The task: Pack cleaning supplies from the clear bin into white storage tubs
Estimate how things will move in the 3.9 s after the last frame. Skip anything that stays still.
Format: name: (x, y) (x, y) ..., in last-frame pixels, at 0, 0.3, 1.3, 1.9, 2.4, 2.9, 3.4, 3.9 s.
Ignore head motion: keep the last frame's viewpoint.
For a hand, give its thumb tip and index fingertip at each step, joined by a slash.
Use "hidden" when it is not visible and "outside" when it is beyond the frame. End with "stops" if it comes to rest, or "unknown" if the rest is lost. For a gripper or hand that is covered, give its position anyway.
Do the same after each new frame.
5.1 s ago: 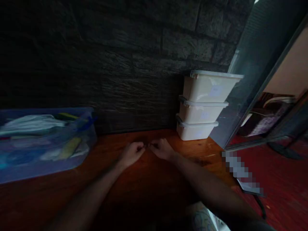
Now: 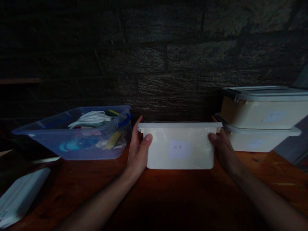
white storage tub: (180, 148) (180, 148) (178, 153) (180, 157) (179, 156) (179, 157) (182, 159) (180, 163)
white tub lid with grey handle: (180, 124) (180, 125) (176, 128) (180, 133) (179, 136) (179, 137) (182, 139) (181, 141)
left hand: (148, 135)/(141, 119) (148, 134)/(140, 118) (141, 125)/(144, 123) (148, 130)/(147, 122) (150, 130)/(151, 125) (151, 132)/(150, 123) (151, 136)/(151, 125) (149, 137)/(153, 132)
right hand: (211, 134)/(213, 116) (210, 133)/(213, 116) (225, 134)/(213, 117) (212, 128)/(207, 123) (210, 131)/(210, 121) (211, 133)/(211, 118) (211, 133)/(208, 121) (208, 134)/(203, 130)

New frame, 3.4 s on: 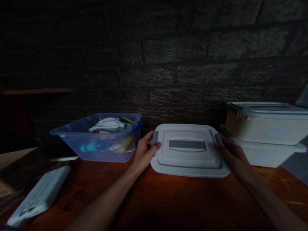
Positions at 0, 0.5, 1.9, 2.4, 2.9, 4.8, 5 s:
white storage tub: (187, 167) (185, 171) (184, 167) (182, 170) (178, 172) (178, 167) (178, 167)
white tub lid with grey handle: (188, 148) (187, 150) (184, 144) (181, 146) (178, 148) (183, 139) (187, 136)
left hand: (161, 143)/(160, 133) (159, 144)/(162, 139) (154, 145)/(159, 144) (151, 149)/(155, 139) (146, 150)/(151, 140) unknown
right hand: (215, 144)/(213, 132) (212, 145)/(208, 140) (214, 146)/(216, 158) (213, 147)/(212, 160) unknown

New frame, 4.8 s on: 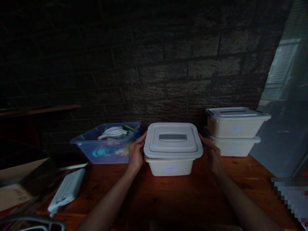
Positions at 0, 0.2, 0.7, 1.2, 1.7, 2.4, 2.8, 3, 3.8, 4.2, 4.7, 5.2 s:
white storage tub: (170, 166) (170, 166) (170, 166) (170, 166) (170, 166) (170, 166) (170, 166) (170, 166) (170, 166) (170, 166) (170, 166) (172, 158)
white tub lid with grey handle: (173, 139) (175, 137) (177, 135) (186, 107) (217, 91) (228, 103) (243, 110) (264, 154) (224, 178) (225, 180) (223, 183) (223, 183)
right hand: (205, 147)/(200, 136) (209, 146)/(203, 134) (204, 141)/(204, 130) (221, 111)/(219, 112) (257, 84)/(256, 89) (260, 97)/(266, 101) (292, 103)/(293, 110) outside (252, 173)/(258, 173) (252, 176)/(257, 174) (216, 141)/(222, 147) (182, 138)/(182, 133)

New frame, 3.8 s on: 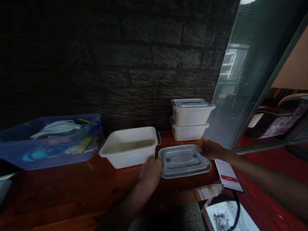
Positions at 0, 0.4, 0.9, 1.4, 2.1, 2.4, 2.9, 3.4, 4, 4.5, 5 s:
white storage tub: (131, 149) (131, 149) (131, 149) (132, 151) (134, 152) (133, 157) stops
white tub lid with grey handle: (184, 160) (184, 161) (162, 151) stops
green cleaning cloth: (58, 133) (58, 133) (58, 133) (58, 133) (58, 133) (58, 133) (59, 135) (63, 131) (54, 128) (44, 125) (25, 111)
left hand: (155, 164)/(157, 167) (161, 163)/(159, 165) (145, 137)/(139, 148) (114, 132)/(117, 130) (111, 137)/(117, 134) (71, 121)/(80, 119) (56, 136)/(55, 136) (50, 135)/(54, 134) (44, 136)/(50, 129) (18, 106)/(24, 108) outside
right hand: (201, 153)/(205, 152) (201, 155)/(204, 153) (171, 131)/(177, 136) (146, 130)/(147, 125) (143, 137)/(147, 127) (102, 121)/(104, 123) (59, 139)/(65, 135) (56, 131)/(62, 127) (43, 117)/(50, 116) (64, 110)/(69, 108) (63, 83)/(71, 88)

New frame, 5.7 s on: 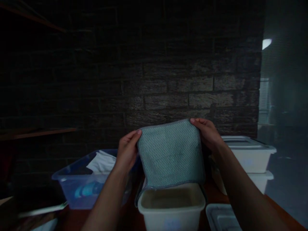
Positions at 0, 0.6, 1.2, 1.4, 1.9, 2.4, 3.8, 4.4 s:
right hand: (191, 121)/(192, 126) (198, 132)/(198, 136) (199, 132)/(199, 134) (200, 132)/(201, 132) (200, 133)/(202, 132) (199, 131)/(200, 133) (201, 130)/(202, 133) (201, 129)/(201, 132)

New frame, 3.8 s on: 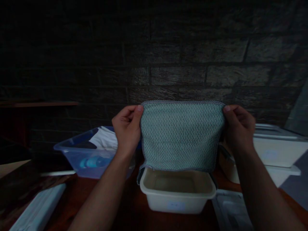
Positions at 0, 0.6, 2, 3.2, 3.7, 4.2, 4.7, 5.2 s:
green cleaning cloth: (181, 135) (180, 135) (185, 136) (186, 133) (193, 138) (205, 157) (183, 162) (169, 148)
left hand: (142, 107)/(144, 110) (142, 107)/(143, 108) (144, 107)/(146, 112) (145, 108)/(146, 112) (150, 110)/(151, 114) (172, 123)/(172, 131) (177, 129)/(181, 138) (147, 110)/(152, 115)
right hand: (225, 108)/(224, 113) (226, 107)/(223, 111) (225, 110)/(226, 112) (225, 109)/(226, 112) (234, 109)/(237, 114) (207, 115)/(207, 123) (188, 137)/(185, 125) (197, 131)/(197, 138)

